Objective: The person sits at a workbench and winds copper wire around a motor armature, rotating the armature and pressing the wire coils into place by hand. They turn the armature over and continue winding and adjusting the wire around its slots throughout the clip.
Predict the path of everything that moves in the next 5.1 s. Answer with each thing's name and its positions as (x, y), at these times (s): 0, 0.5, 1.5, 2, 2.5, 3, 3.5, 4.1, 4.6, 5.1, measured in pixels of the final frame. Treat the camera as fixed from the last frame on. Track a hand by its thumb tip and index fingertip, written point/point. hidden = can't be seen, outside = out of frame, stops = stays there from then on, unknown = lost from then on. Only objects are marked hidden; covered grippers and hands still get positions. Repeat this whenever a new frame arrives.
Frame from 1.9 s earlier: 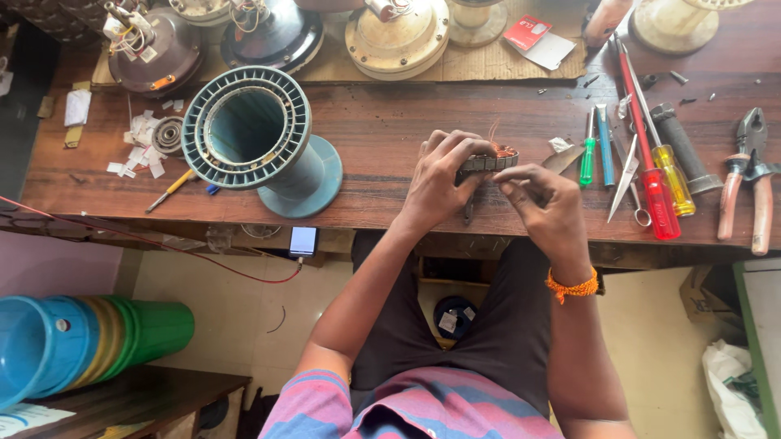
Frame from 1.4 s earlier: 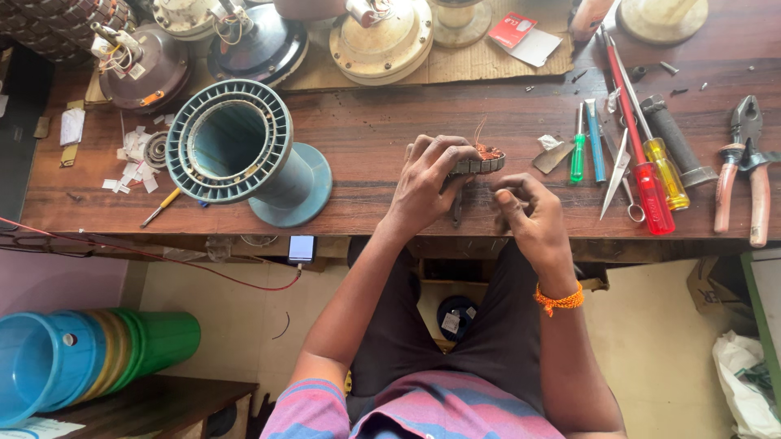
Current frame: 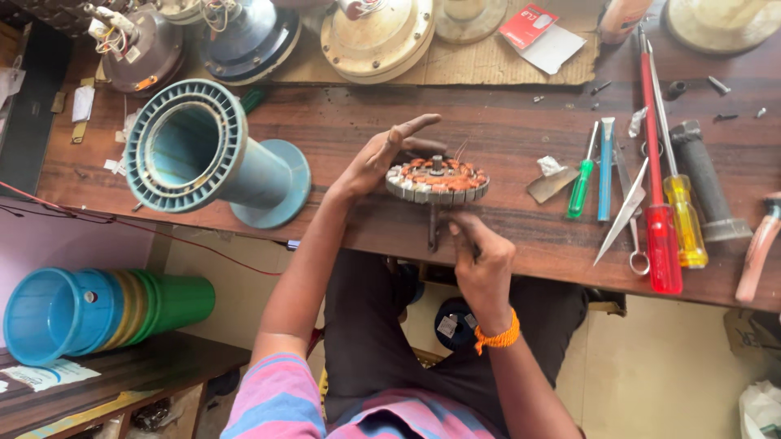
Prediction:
copper-wound motor armature: (437, 182) (455, 191) (468, 175) (470, 170) (457, 168) (451, 168) (454, 174) (443, 180) (445, 176) (449, 177)
left hand: (396, 132)/(432, 113) (415, 139)/(433, 142) unknown
right hand: (455, 226)/(451, 215) (473, 232)/(465, 220) (478, 211)/(477, 200) (484, 206)/(480, 193) (471, 205)/(470, 193) (463, 204)/(460, 192) (464, 214)/(463, 199) (457, 220)/(454, 202) stops

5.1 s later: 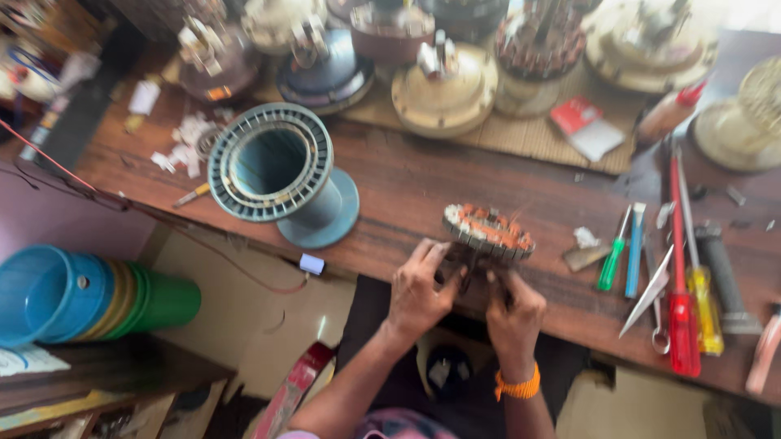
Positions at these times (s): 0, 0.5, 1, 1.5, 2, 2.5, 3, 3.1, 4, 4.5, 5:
left hand: (460, 268)/(455, 247) (475, 278)/(492, 261) (479, 263)/(475, 259) (497, 270)/(487, 266) (492, 266)/(511, 215) (487, 273)/(495, 270) (485, 256)/(481, 255) (487, 255)/(484, 254) (491, 268)/(496, 265) (485, 254)/(479, 252) (508, 264)/(518, 243)
right hand: (492, 273)/(489, 260) (494, 283)/(496, 275) (517, 247)/(519, 248) (546, 202)/(544, 194) (557, 280)/(558, 276) (493, 301)/(488, 289) (503, 220)/(503, 214) (508, 218)/(509, 215) (497, 280)/(503, 277) (501, 232)/(504, 227) (542, 226)/(548, 223)

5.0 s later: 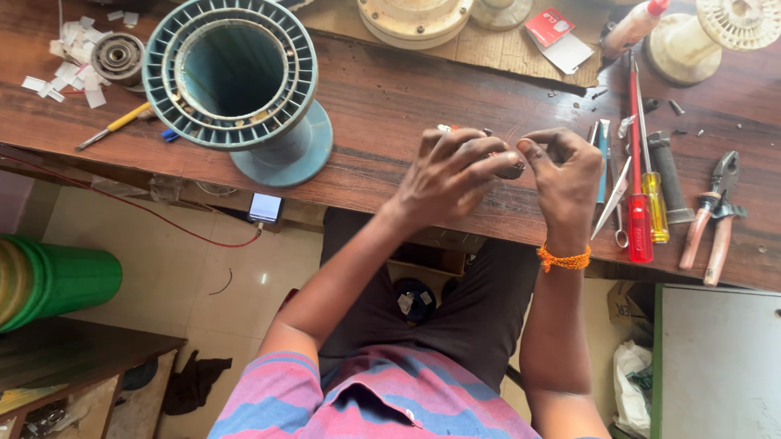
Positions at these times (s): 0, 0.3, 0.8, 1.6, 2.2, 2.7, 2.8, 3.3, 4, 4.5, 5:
copper-wound motor armature: (486, 156) (496, 165) (482, 152) (471, 148) (487, 163) (475, 152) (470, 150) (476, 150) (492, 157) (476, 151) (478, 149)
left hand: (492, 182)/(510, 156) (489, 182)/(508, 148) (487, 186)/(495, 182) (475, 171)/(471, 171) (481, 184)/(504, 158) (466, 178)/(462, 171) (464, 176)/(457, 172) (479, 182)/(485, 171) (478, 190)/(505, 177) (473, 178)/(466, 176) (484, 177)/(482, 164)
right hand: (521, 142)/(526, 138) (522, 180)/(526, 174) (490, 202)/(495, 199) (494, 132)/(497, 129) (492, 188)/(496, 182) (487, 194)/(494, 187) (490, 174)/(499, 170) (501, 143)/(506, 140) (490, 189)/(496, 185) (498, 179)/(507, 177) (505, 129)/(510, 127)

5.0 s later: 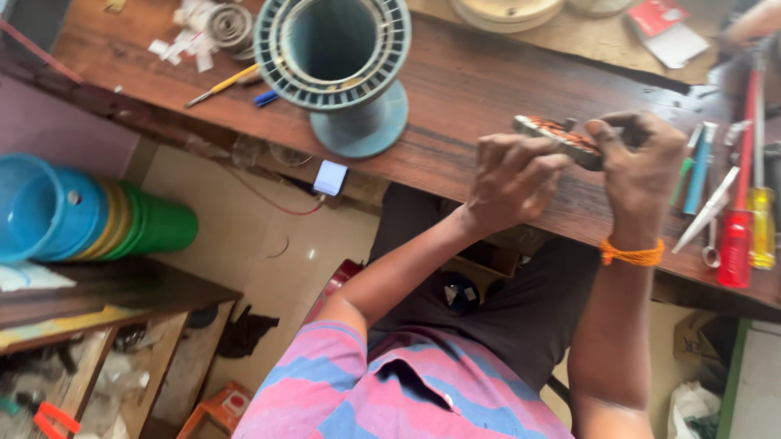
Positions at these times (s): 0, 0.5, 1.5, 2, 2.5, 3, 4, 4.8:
copper-wound motor armature: (559, 140) (577, 152) (567, 151) (567, 152) (559, 143) (561, 142) (558, 139) (571, 153)
left hand: (561, 171)/(562, 156) (581, 173)/(613, 113) (566, 171)/(593, 139) (555, 167)/(597, 128) (537, 180)/(555, 177) (558, 182)/(557, 173) (563, 166)/(558, 157) (557, 175)/(591, 142)
right hand: (592, 123)/(598, 120) (602, 141)/(615, 142) (581, 172)/(589, 177) (567, 180)/(572, 184) (558, 200)/(563, 198) (568, 197)/(576, 193) (585, 121)/(593, 120) (565, 181)/(572, 178)

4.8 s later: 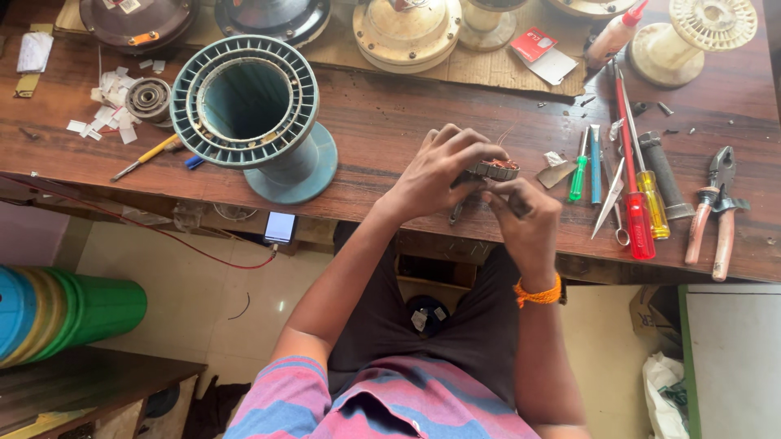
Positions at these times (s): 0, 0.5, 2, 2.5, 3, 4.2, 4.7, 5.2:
copper-wound motor armature: (486, 168) (473, 160) (485, 168) (482, 166) (473, 160) (484, 172) (473, 161) (467, 158)
left hand: (479, 189)/(500, 156) (474, 187)/(468, 182) (481, 183)/(494, 155) (475, 187)/(492, 161) (470, 180)/(464, 178) (480, 188)/(499, 163) (479, 193)/(469, 185) (471, 181)/(462, 177)
right hand: (488, 193)/(493, 190) (499, 191)/(506, 188) (512, 159)/(517, 160) (479, 196)/(482, 194) (494, 191)/(502, 187) (492, 190)/(497, 185) (494, 205)/(501, 201) (484, 141)/(486, 139)

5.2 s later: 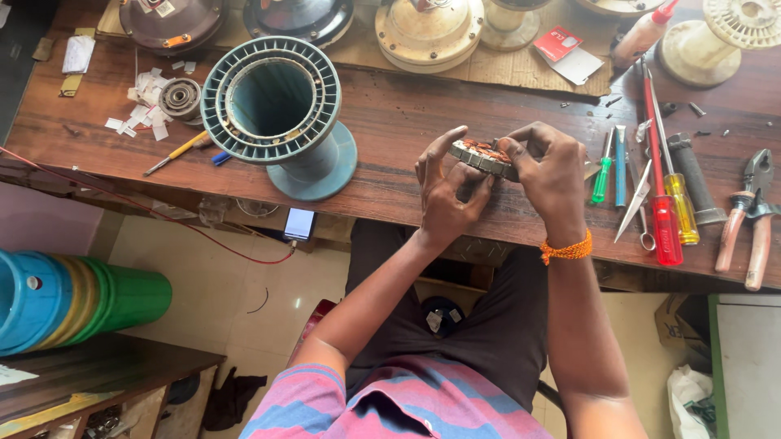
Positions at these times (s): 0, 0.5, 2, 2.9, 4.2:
copper-wound motor armature: (487, 159) (503, 170) (492, 162) (499, 163) (488, 161)
left hand: (491, 181)/(482, 177) (498, 185)/(501, 157) (492, 192)/(491, 188) (498, 183)/(494, 174) (486, 183)/(477, 181)
right hand: (504, 141)/(507, 139) (530, 168)/(533, 164) (503, 217)/(506, 214) (516, 145)/(520, 140) (507, 167)/(513, 163)

